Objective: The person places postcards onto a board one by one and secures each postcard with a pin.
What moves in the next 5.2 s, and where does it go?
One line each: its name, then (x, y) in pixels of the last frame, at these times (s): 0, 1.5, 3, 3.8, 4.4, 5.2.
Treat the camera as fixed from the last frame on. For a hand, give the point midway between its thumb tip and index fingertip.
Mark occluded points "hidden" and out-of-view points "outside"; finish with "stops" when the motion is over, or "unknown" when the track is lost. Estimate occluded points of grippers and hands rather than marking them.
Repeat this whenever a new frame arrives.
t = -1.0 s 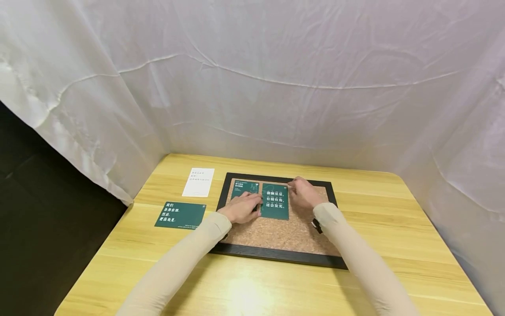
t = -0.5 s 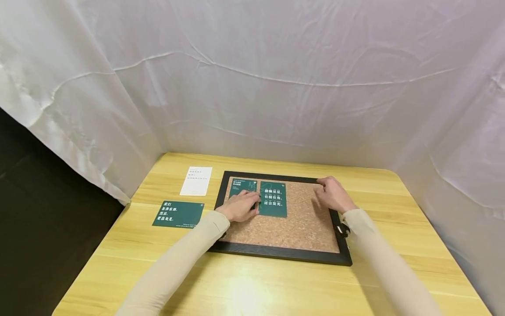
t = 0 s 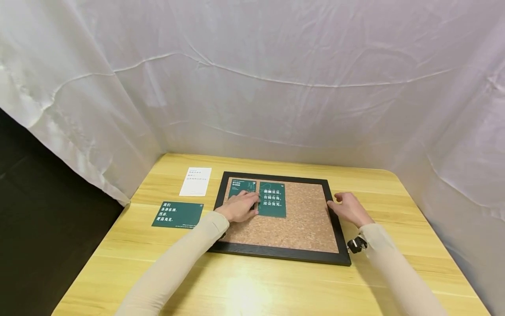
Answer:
white postcard: (196, 182) (196, 182) (197, 181) (195, 182) (198, 182) (229, 178)
left hand: (262, 207) (250, 187) (195, 189) (190, 189) (190, 182) (219, 180)
right hand: (333, 198) (337, 213) stops

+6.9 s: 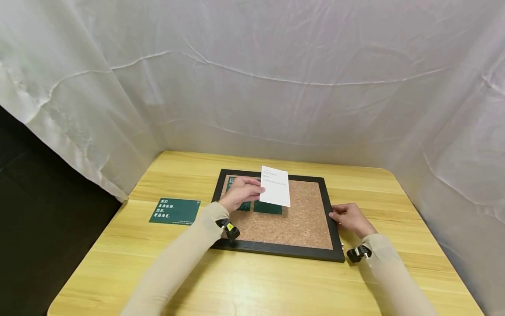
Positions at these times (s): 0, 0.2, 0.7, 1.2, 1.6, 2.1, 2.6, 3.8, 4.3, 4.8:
white postcard: (275, 186) (280, 189) (287, 196) (292, 202) (295, 202) stops
left hand: (265, 187) (271, 189) (278, 197) (281, 203) (284, 203) (285, 203) (286, 204) (290, 208) stops

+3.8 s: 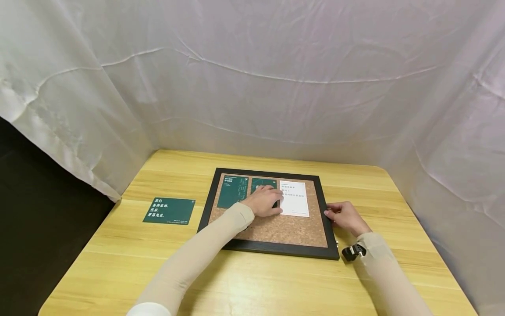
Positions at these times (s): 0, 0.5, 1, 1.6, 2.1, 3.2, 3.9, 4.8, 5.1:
small push pin: (337, 243) (337, 243) (337, 243) (337, 243) (337, 241) (338, 224) (332, 200) (317, 180) (313, 178)
right hand: (327, 209) (327, 209) (327, 210) (337, 230) (336, 240) (339, 222) (333, 198) (320, 181) (316, 178)

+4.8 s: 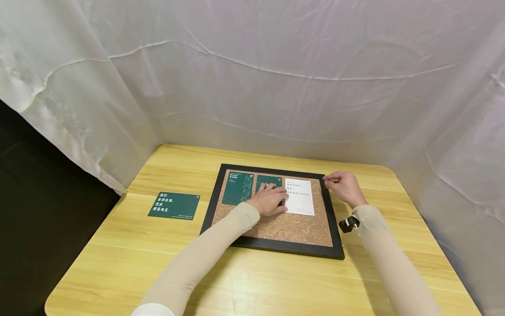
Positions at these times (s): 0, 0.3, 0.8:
small push pin: (324, 179) (319, 176) (313, 175)
right hand: (326, 180) (322, 177) (316, 175)

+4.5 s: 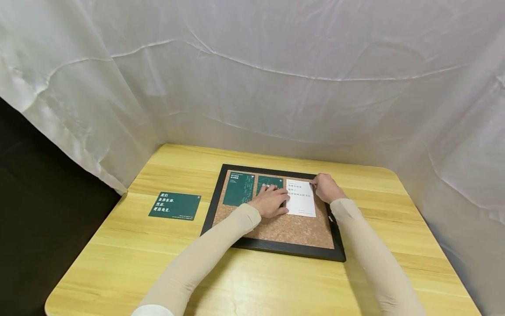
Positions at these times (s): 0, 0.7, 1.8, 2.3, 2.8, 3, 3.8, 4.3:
left hand: (290, 207) (290, 207) (290, 207) (291, 206) (291, 206) (291, 206) (291, 206) (281, 191)
right hand: (314, 184) (314, 187) (314, 190) (317, 185) (327, 185) (329, 189) (330, 196) (330, 196)

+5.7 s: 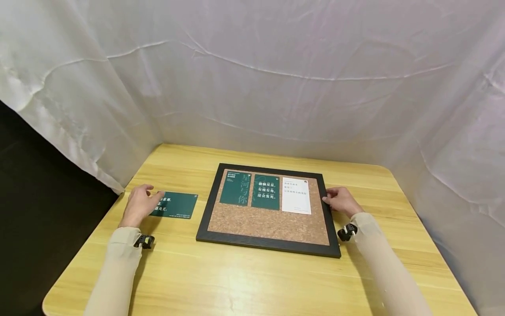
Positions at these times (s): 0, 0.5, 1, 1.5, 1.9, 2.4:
green landscape-format postcard: (172, 205) (171, 205) (171, 206) (169, 203) (167, 201) (175, 194)
left hand: (160, 189) (161, 204) (162, 211) (154, 200) (149, 199) (158, 194)

